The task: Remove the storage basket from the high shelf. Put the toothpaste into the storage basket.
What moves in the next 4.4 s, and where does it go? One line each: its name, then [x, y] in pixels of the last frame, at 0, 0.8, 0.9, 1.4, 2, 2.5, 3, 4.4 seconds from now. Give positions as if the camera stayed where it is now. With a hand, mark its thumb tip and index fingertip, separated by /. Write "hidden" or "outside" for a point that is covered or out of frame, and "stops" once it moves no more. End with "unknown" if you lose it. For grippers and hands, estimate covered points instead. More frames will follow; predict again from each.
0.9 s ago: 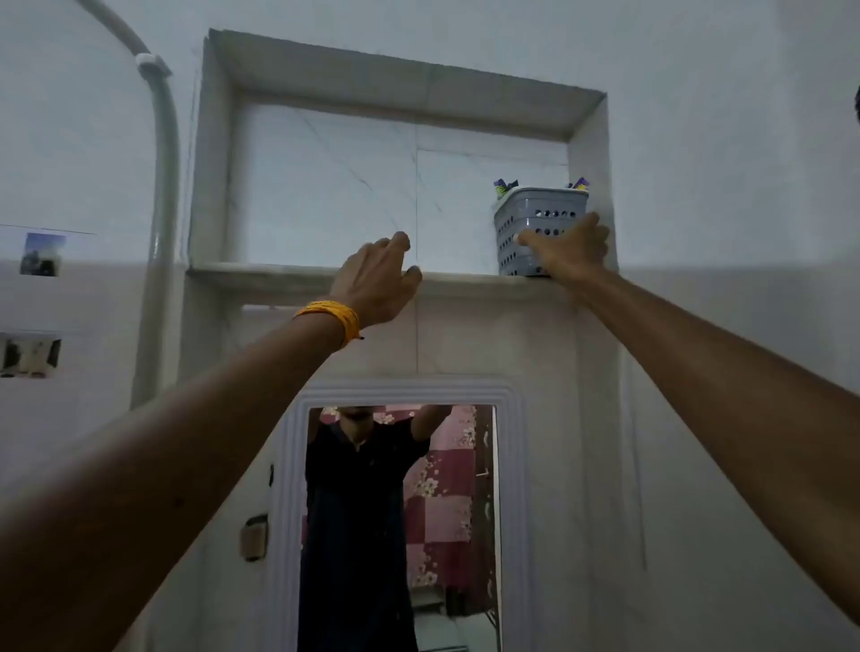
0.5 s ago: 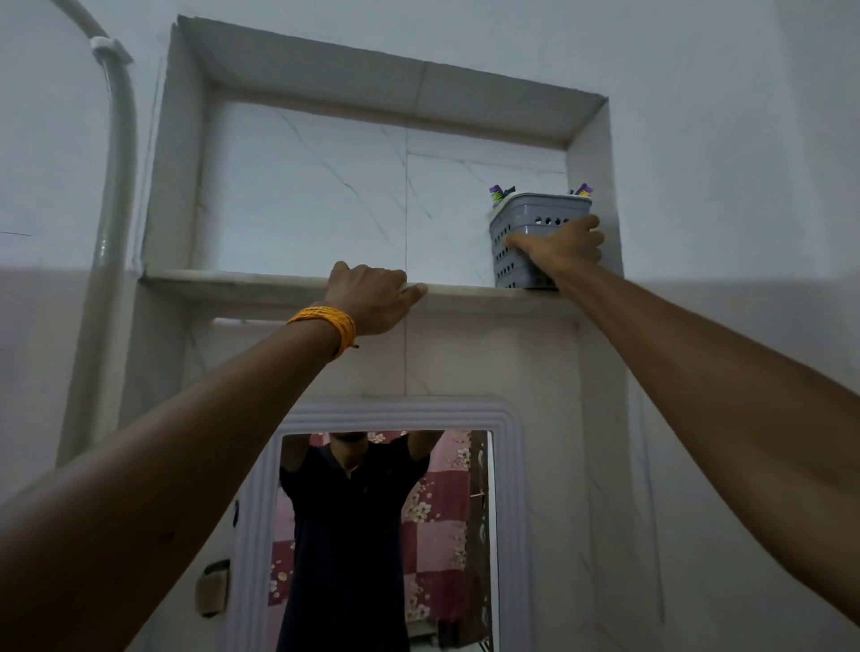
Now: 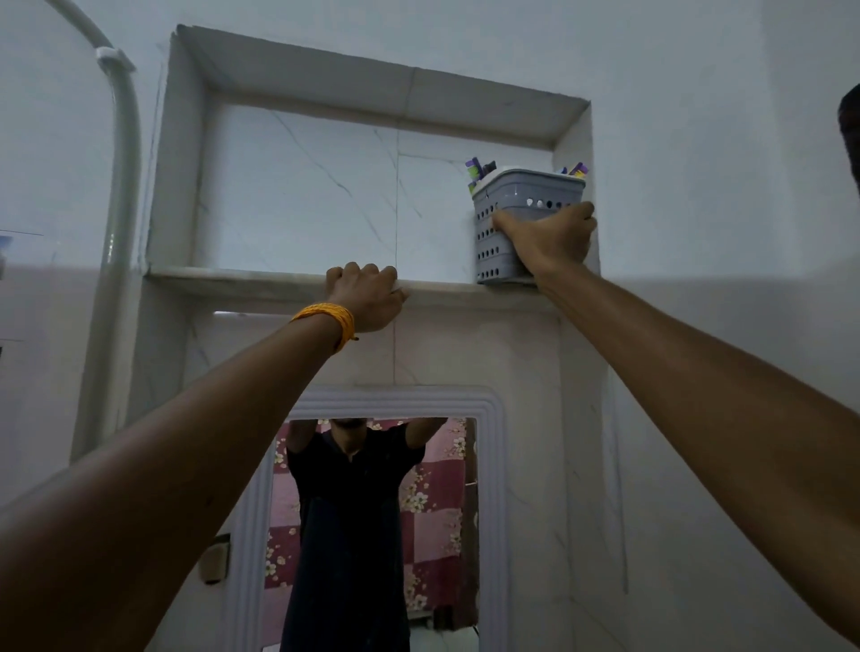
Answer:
grey perforated storage basket with toothbrushes: [525, 224] [546, 627] outside outside outside outside outside outside
left hand: [401, 285]/[384, 289] outside/[380, 604] outside outside outside outside outside outside
right hand: [493, 214]/[568, 212] outside/[582, 578] outside outside outside outside outside outside

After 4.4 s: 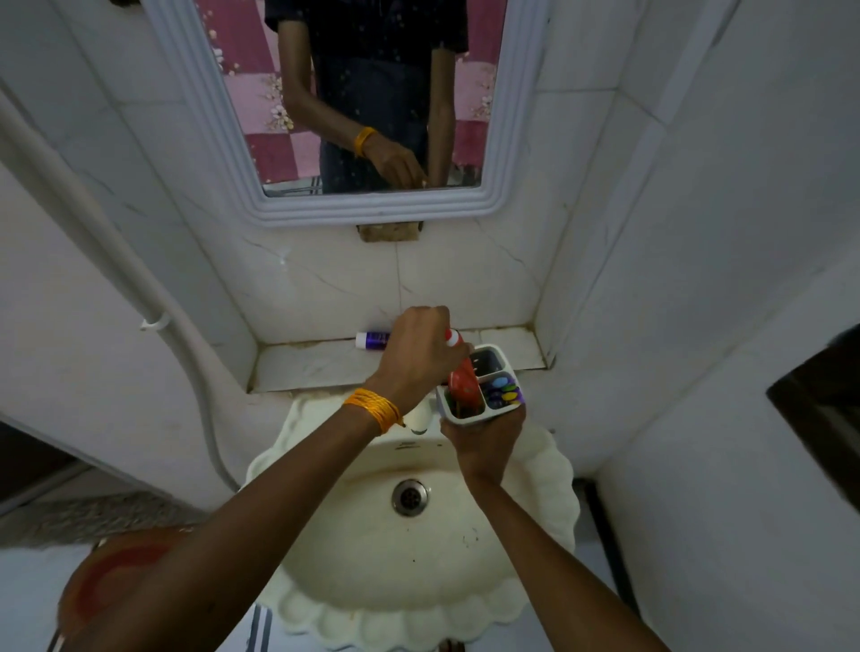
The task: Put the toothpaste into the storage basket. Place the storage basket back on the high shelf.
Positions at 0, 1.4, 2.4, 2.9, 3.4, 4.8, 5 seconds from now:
grey perforated storage basket with toothbrushes: [482, 386] [479, 384] [477, 387] [475, 390] [476, 391] [519, 263] [560, 134]
red Closeup toothpaste tube: [462, 378] [467, 401] [461, 401] [461, 403] [459, 399] [517, 222] [580, 29]
blue and red toothpaste tube with white cap: [379, 340] [407, 341] [382, 326] [463, 317] [483, 350] [542, 192] [599, 15]
left hand: [464, 340]/[443, 341] [397, 325]/[389, 323] [377, 328]/[372, 313] [441, 305]/[461, 293] [467, 345]/[486, 342] [386, 128]/[393, 136] outside
right hand: [434, 416]/[502, 387] [435, 419]/[501, 390] [435, 417]/[502, 390] [434, 417]/[505, 392] [431, 417]/[502, 391] [480, 275]/[570, 239] [509, 147]/[634, 93]

